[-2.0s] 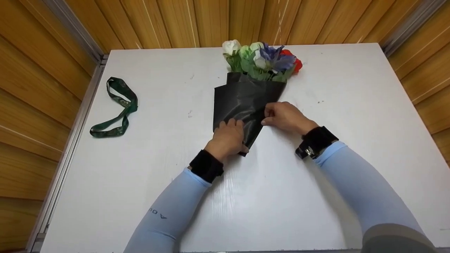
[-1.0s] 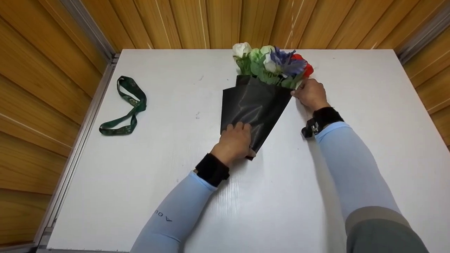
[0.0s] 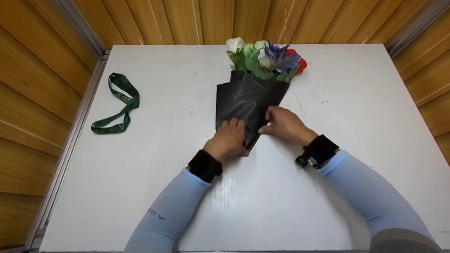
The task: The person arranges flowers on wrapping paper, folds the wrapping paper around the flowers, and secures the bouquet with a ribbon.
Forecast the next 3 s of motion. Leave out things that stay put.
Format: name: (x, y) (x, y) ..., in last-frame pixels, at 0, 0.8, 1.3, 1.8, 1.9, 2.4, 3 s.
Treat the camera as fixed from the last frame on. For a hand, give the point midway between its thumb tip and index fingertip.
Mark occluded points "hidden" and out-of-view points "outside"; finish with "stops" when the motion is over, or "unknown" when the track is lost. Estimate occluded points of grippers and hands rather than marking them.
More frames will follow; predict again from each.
left hand: (249, 143) (252, 144) (256, 131) (244, 122) (245, 120) (248, 110) unknown
right hand: (268, 128) (288, 99) (268, 118) (261, 130) stops

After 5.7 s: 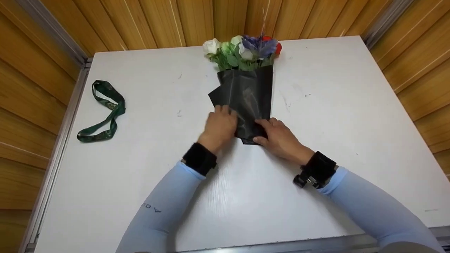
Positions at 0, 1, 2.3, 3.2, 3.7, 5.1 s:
right hand: (260, 132) (258, 133) (271, 130) (270, 107) (273, 96) (268, 115)

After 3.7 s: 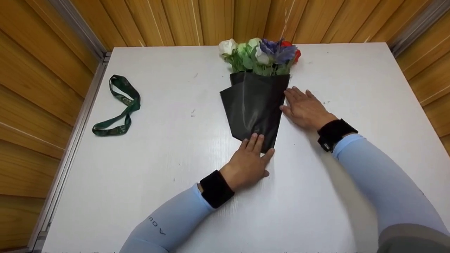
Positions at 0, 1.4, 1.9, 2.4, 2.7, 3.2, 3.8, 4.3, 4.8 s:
left hand: (275, 163) (275, 163) (275, 163) (272, 163) (265, 159) (248, 155) (231, 154) (242, 144) (252, 132)
right hand: (287, 101) (281, 121) (287, 97) (291, 91) (270, 132) (265, 157) (263, 151) (253, 144) (261, 143)

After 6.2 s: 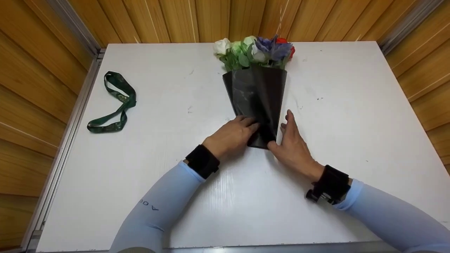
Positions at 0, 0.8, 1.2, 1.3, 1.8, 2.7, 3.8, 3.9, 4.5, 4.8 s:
left hand: (258, 131) (264, 117) (232, 92) (232, 98) (230, 103) (264, 146) (268, 150) stops
right hand: (284, 128) (274, 129) (259, 136) (257, 138) (257, 152) (274, 146) (280, 101) (280, 99) (284, 82) unknown

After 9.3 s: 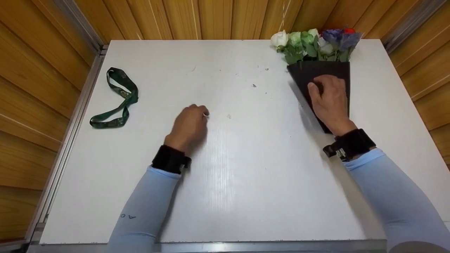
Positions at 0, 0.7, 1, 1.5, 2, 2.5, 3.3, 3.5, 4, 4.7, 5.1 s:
dark green ribbon: (126, 101) (127, 97) (144, 96) (212, 111) (227, 125) (231, 129) (234, 132) (235, 132) (238, 128) (238, 138) (239, 139)
left hand: (208, 118) (133, 106) (147, 106) (216, 118) (215, 129) (184, 137) (168, 129) (177, 131) (150, 126) (138, 135) (171, 142)
right hand: (316, 85) (283, 105) (272, 112) (234, 114) (246, 127) (286, 131) (316, 137) (315, 137) (336, 139) (353, 142) (348, 137)

